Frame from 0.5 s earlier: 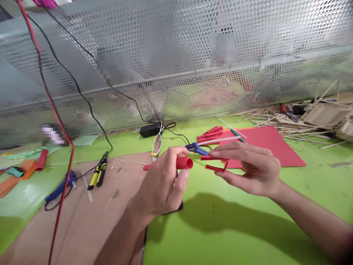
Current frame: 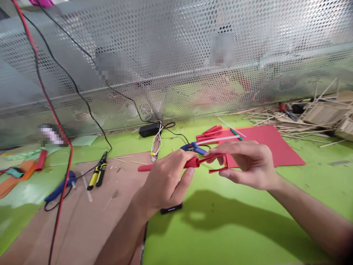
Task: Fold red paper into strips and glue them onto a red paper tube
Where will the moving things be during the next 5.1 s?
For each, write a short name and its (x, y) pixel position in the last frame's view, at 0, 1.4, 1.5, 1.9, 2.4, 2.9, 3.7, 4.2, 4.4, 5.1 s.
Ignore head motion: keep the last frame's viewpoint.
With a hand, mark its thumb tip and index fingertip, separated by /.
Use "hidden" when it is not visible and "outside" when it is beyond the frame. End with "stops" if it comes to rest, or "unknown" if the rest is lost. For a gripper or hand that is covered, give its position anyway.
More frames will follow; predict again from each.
red paper tube: (170, 165) (168, 166) (168, 165) (171, 165) (171, 166) (172, 167) (164, 161) (165, 161) (180, 165) (180, 168)
folded red paper strip: (217, 158) (216, 172) (218, 171) (216, 171) (207, 168) (207, 168) (204, 182) (197, 178) (199, 175) (210, 162)
left hand: (192, 169)/(198, 160) (201, 169)/(202, 162) (200, 170)/(202, 162) (200, 170)/(203, 162) (202, 171)/(205, 164) (204, 170)/(207, 163) (191, 159)/(194, 153) (192, 158)/(189, 153) (201, 169)/(196, 170) (204, 169)/(201, 171)
right hand: (217, 176)/(213, 151) (211, 163)/(207, 169) (213, 163)/(207, 167) (213, 163)/(213, 171) (214, 163)/(216, 172) (213, 162)/(216, 172) (218, 162)/(216, 164) (208, 172)/(207, 175) (208, 172)/(204, 170) (206, 159)/(208, 165)

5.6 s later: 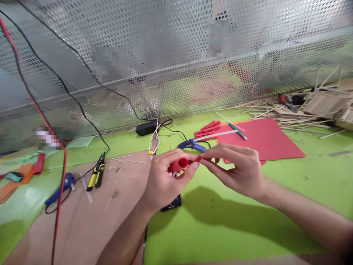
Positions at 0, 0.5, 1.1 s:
red paper tube: (175, 166) (182, 174) (175, 168)
folded red paper strip: (200, 158) (202, 166) (205, 165)
left hand: (196, 163)/(199, 163) (198, 171)/(203, 168) (196, 166)/(205, 163)
right hand: (205, 160)/(203, 161) (210, 164)/(205, 166) (209, 159)/(209, 166)

